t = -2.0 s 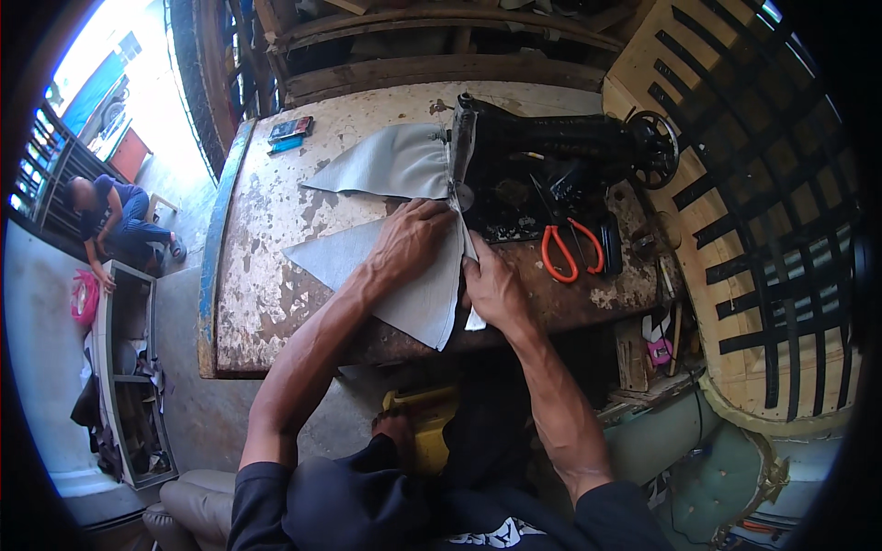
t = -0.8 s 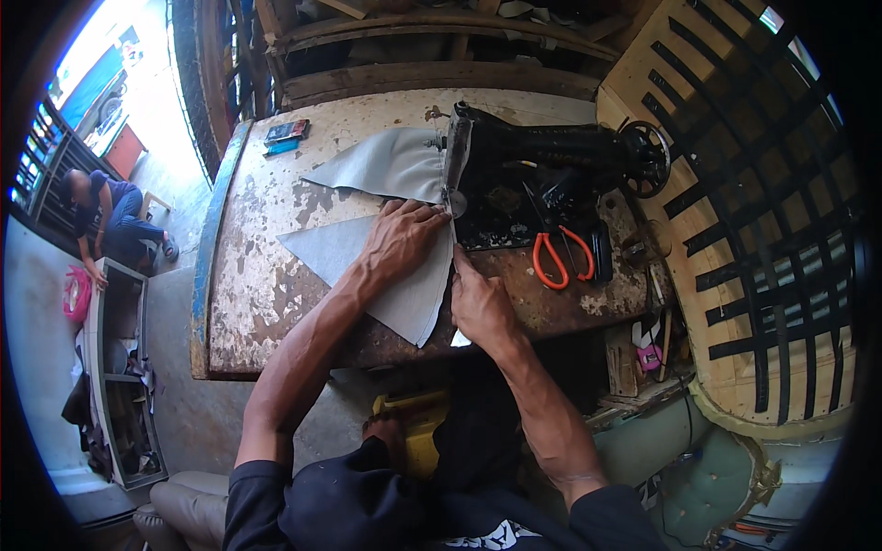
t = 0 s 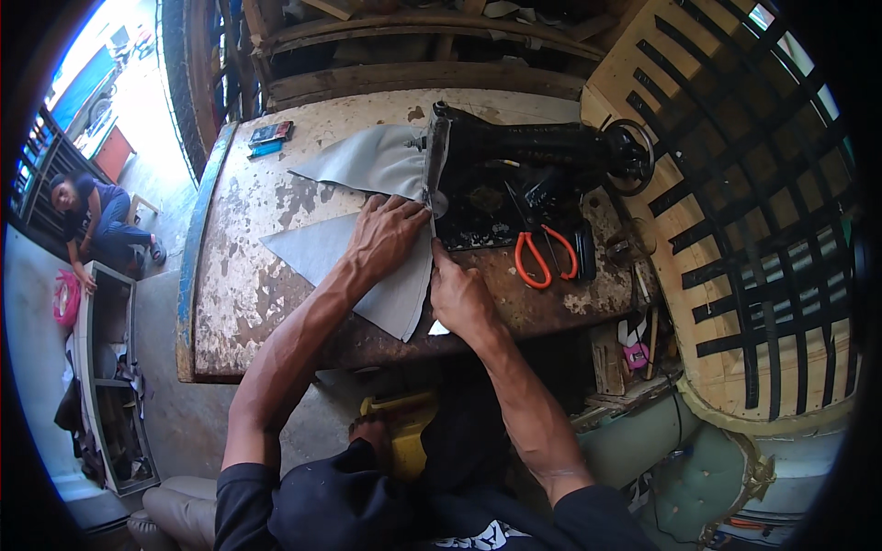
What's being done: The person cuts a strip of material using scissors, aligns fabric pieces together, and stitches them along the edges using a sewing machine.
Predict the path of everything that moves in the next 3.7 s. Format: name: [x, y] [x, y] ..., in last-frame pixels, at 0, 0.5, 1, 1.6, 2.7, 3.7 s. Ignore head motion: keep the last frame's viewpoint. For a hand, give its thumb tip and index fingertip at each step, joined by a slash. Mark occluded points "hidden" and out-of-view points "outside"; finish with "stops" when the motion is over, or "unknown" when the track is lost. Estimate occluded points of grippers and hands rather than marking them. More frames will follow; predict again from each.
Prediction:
grey triangular fabric piece: [358, 267] [357, 257] [357, 258] [353, 256] [358, 240] [358, 239]
left hand: [415, 229]/[427, 210] [421, 247]/[426, 224] [421, 252]/[430, 217] [419, 249]/[426, 225] [425, 271]/[426, 235] [420, 282]/[431, 257]
right hand: [436, 273]/[437, 240] [441, 260]/[441, 230] [439, 268]/[447, 232] [432, 267]/[435, 233] [438, 244]/[440, 218] [436, 278]/[440, 241]

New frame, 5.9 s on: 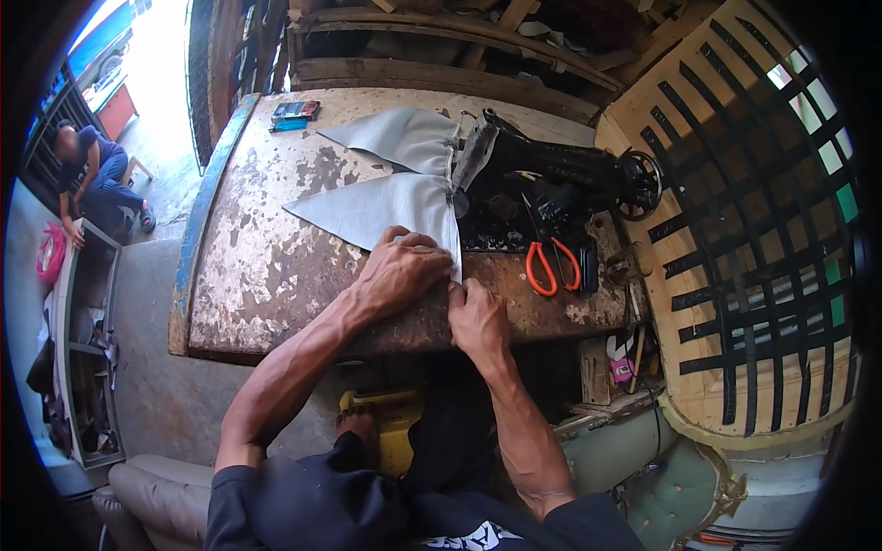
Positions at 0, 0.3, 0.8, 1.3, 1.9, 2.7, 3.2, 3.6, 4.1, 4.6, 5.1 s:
narrow pale strip of material: [456, 255] [474, 205] [469, 220] [461, 275] [455, 263] [459, 268] [455, 286] [453, 284] [449, 265] stops
left hand: [442, 274]/[446, 263] [432, 282]/[451, 264] [437, 277]/[449, 264] [439, 281]/[450, 268] [439, 275]/[452, 265] [435, 285]/[451, 276] [435, 286]/[451, 273] [430, 290]/[447, 274] [438, 258]/[446, 243] [461, 240]/[449, 229] [457, 225]/[446, 218]
right hand: [455, 281]/[461, 295] [449, 281]/[454, 296] [479, 221]/[484, 210] [464, 298]/[471, 294] [461, 282]/[466, 276] [457, 282]/[465, 277] [455, 312]/[467, 286] [454, 313]/[463, 280] [451, 310]/[449, 298] [446, 309]/[447, 283] [444, 307]/[447, 282]

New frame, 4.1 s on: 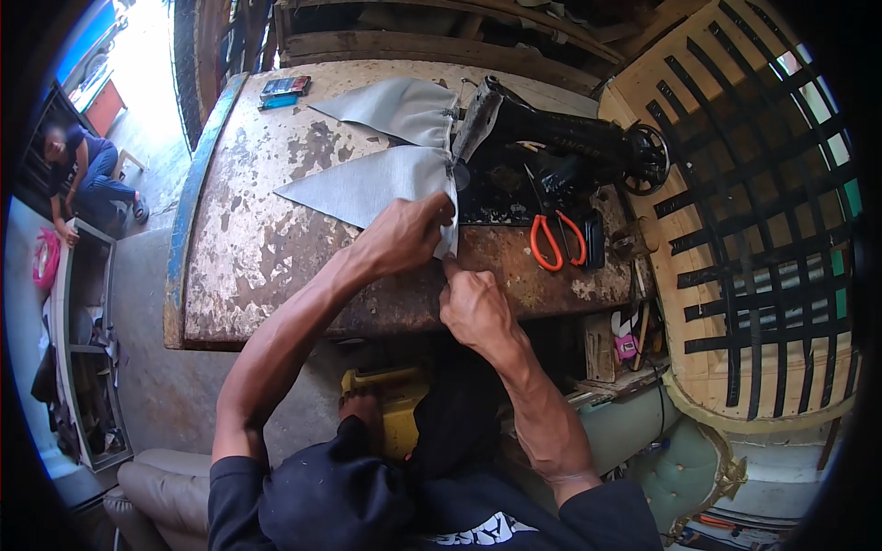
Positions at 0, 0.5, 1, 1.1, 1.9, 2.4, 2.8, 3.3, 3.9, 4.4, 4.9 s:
grey triangular fabric piece: [380, 189] [379, 187] [379, 187] [367, 186] [377, 193] [383, 190] [381, 181] [383, 169] [387, 160] [385, 150] [390, 137]
narrow pale strip of material: [451, 240] [450, 248] [452, 243] [447, 237] [450, 230] [452, 228] [449, 221] [446, 210] [450, 210] [444, 200] [446, 186]
left hand: [438, 232]/[447, 216] [461, 213]/[449, 201] [457, 197]/[445, 191] [445, 188]/[434, 187] [432, 219]/[442, 200] [418, 222]/[438, 199] [416, 216]/[436, 193] [417, 203]/[437, 183] [420, 222]/[439, 201] [424, 213]/[438, 195] [418, 196]/[432, 182]
right hand: [453, 286]/[450, 273] [448, 285]/[448, 257] [445, 283]/[448, 257] [440, 279]/[441, 256] [436, 289]/[443, 256] [431, 289]/[441, 251] [428, 279]/[437, 243] [431, 266]/[437, 232] [432, 255]/[436, 237] [434, 241]/[438, 224] [433, 222]/[435, 216]

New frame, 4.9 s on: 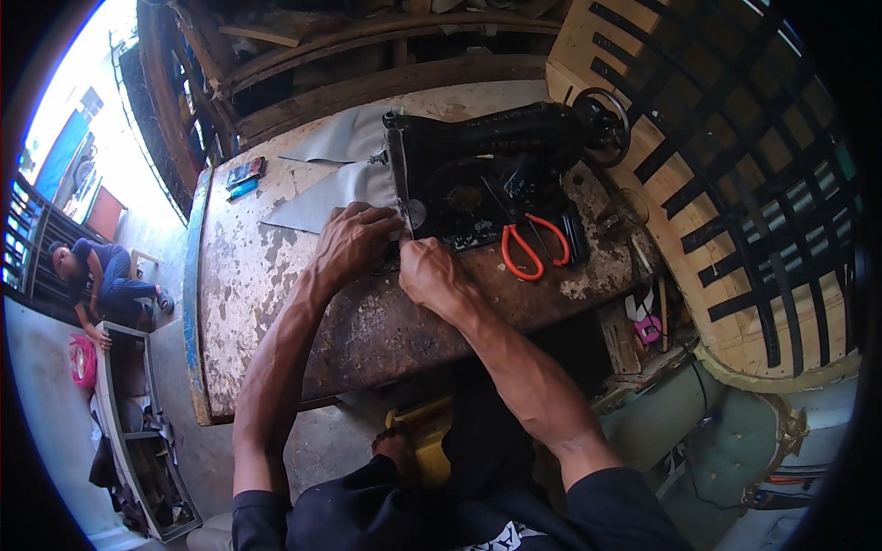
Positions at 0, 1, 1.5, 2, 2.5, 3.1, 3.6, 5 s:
grey triangular fabric piece: [342, 196] [333, 196] [334, 194] [336, 193] [341, 192] [330, 202] [348, 313] [341, 337]
grey triangular fabric piece: [342, 138] [342, 138] [342, 138] [342, 138] [342, 138] [342, 138] [290, 200] [256, 250]
narrow pale strip of material: [408, 225] [407, 226] [418, 233] [418, 233] [418, 233] [408, 224] [391, 222] [360, 253]
orange-handled scissors: [524, 230] [524, 230] [524, 230] [524, 230] [524, 230] [524, 230] [524, 230] [408, 338]
left hand: [385, 242]/[395, 224] [393, 247]/[405, 229] [389, 251]/[406, 229] [394, 253]/[412, 230] [393, 257]/[413, 231] [380, 215]/[388, 188] [365, 258]/[342, 249] [347, 256]/[343, 263]
right hand: [407, 263]/[409, 256] [416, 256]/[415, 242] [427, 216]/[427, 218] [440, 136]/[416, 136] [435, 144]/[415, 140] [438, 144]/[422, 142] [580, 88]/[589, 102] [418, 315]/[408, 330]

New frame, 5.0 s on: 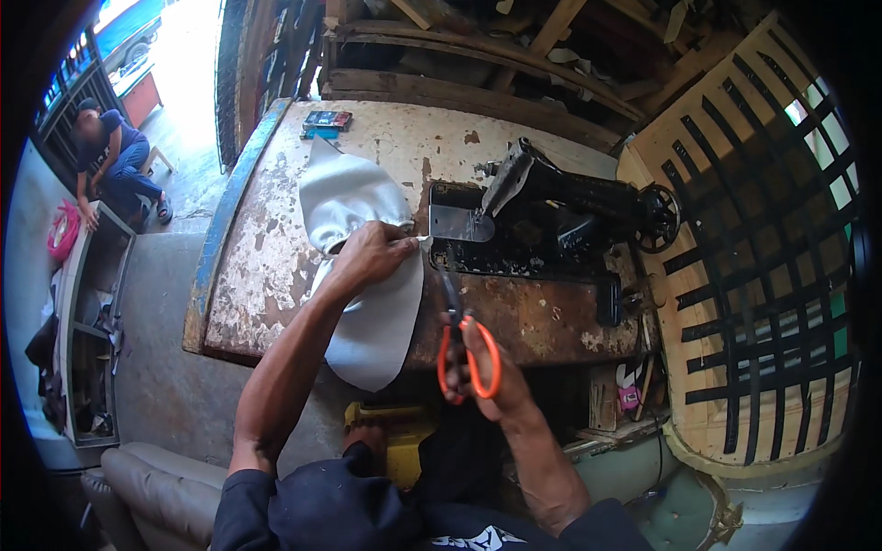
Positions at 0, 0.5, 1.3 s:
grey triangular fabric piece: [375, 314] [377, 326] [269, 367]
grey triangular fabric piece: [350, 196] [347, 201] [299, 288]
orange-handled scissors: [462, 335] [447, 321] [352, 393]
left hand: [414, 240]/[402, 245] [421, 264]/[414, 266] [301, 355]/[288, 333]
right hand: [478, 317]/[452, 328] [458, 316]/[437, 337] [367, 414]/[375, 401]

